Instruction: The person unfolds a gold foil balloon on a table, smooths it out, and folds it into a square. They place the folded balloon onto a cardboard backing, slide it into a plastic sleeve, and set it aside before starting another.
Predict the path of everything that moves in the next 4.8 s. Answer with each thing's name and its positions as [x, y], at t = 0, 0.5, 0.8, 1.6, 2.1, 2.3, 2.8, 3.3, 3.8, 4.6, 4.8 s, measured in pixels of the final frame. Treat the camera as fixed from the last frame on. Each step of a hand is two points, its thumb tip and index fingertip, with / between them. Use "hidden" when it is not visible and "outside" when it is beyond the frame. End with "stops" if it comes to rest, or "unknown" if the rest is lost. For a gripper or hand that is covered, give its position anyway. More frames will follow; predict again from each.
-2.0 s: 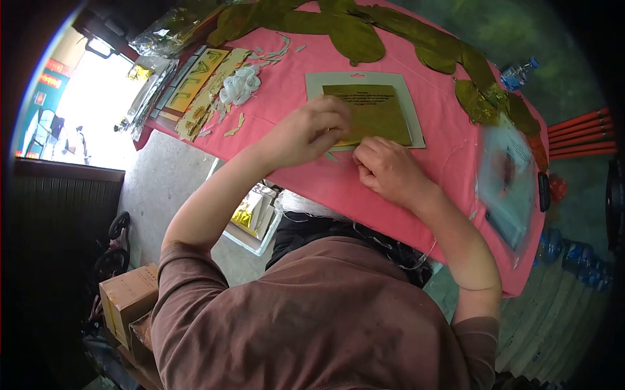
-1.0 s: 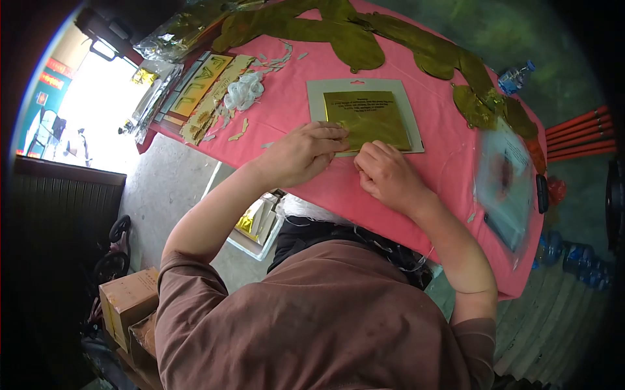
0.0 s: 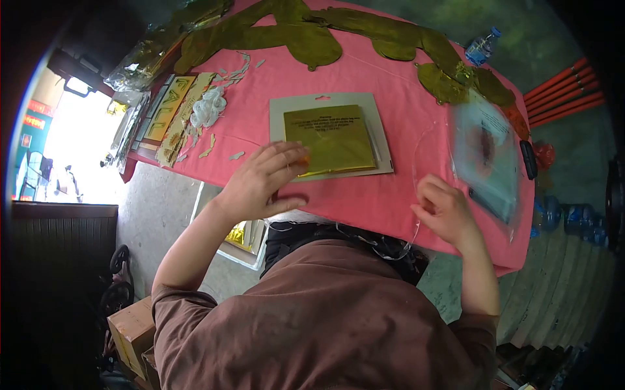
packaged gold balloon on cardboard backing: [330, 137] [319, 146] [318, 146] [313, 147] [322, 141] [321, 148] [345, 110] [387, 66] [319, 109] [192, 239] [218, 241]
thin clear adhesive liner strip: [416, 190] [417, 226] [417, 226] [417, 226] [417, 226] [417, 226] [417, 226] hidden hidden hidden hidden
left hand: [302, 199]/[306, 167] [294, 203]/[296, 192] [292, 193]/[289, 191] [277, 186]/[259, 164] [308, 103]/[305, 91] [310, 101]/[306, 95] [332, 72]/[327, 66] [282, 105]/[266, 67] [315, 163]/[319, 147] [206, 245]/[208, 243] [224, 246]/[225, 247]
right hand: [417, 208]/[424, 201] [391, 205]/[385, 180] [386, 174]/[389, 172] [382, 166]/[389, 155] [382, 164]/[388, 155] [382, 164]/[388, 153] [386, 143]/[386, 134] [407, 128]/[406, 132] [372, 170]/[367, 167] [374, 159]/[372, 163] [376, 157]/[372, 161]

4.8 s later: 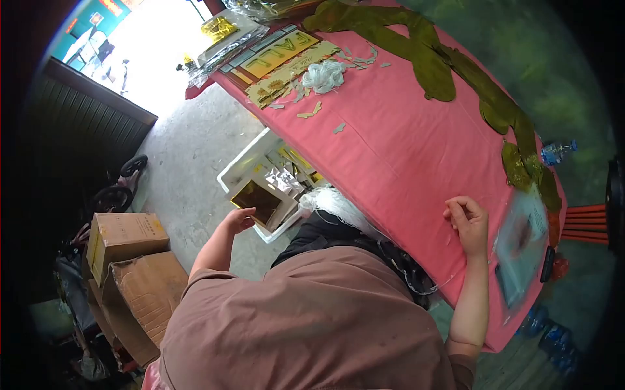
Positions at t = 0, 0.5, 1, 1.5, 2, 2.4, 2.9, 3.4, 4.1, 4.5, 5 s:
packaged gold balloon on cardboard backing: [261, 201] [281, 172] stops
gold foil letter A balloon: [392, 41] [392, 41] [392, 41] [392, 41] [391, 43] [391, 41] outside [403, 27] [422, 126] [410, 139] [427, 162]
left hand: [252, 207]/[252, 208] [282, 210]/[281, 207] [332, 208]/[331, 200] [440, 111]/[442, 98] [429, 88]/[424, 85] [426, 72]/[420, 73] unknown
right hand: [451, 203]/[446, 204] [452, 202]/[447, 202] [462, 201]/[463, 195] [455, 201]/[460, 189] [442, 178]/[448, 158] [434, 98]/[446, 75] unknown

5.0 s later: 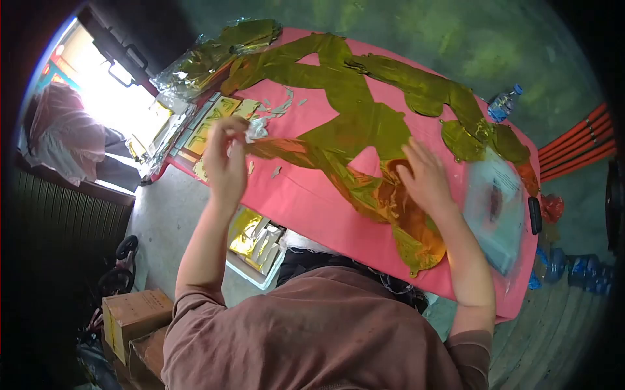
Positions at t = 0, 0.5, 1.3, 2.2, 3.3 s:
gold foil letter balloon: [434, 90] [434, 90] [434, 87] [485, 68] [356, 192]
left hand: [246, 141]/[249, 126] [307, 177]/[311, 168] [359, 141]/[363, 121] [358, 140]/[364, 120] [337, 141]/[342, 124]
right hand: [403, 170]/[407, 147] [398, 155]/[397, 138] [390, 85]/[396, 85] [503, 20]/[504, 24] [390, 193]/[378, 184]

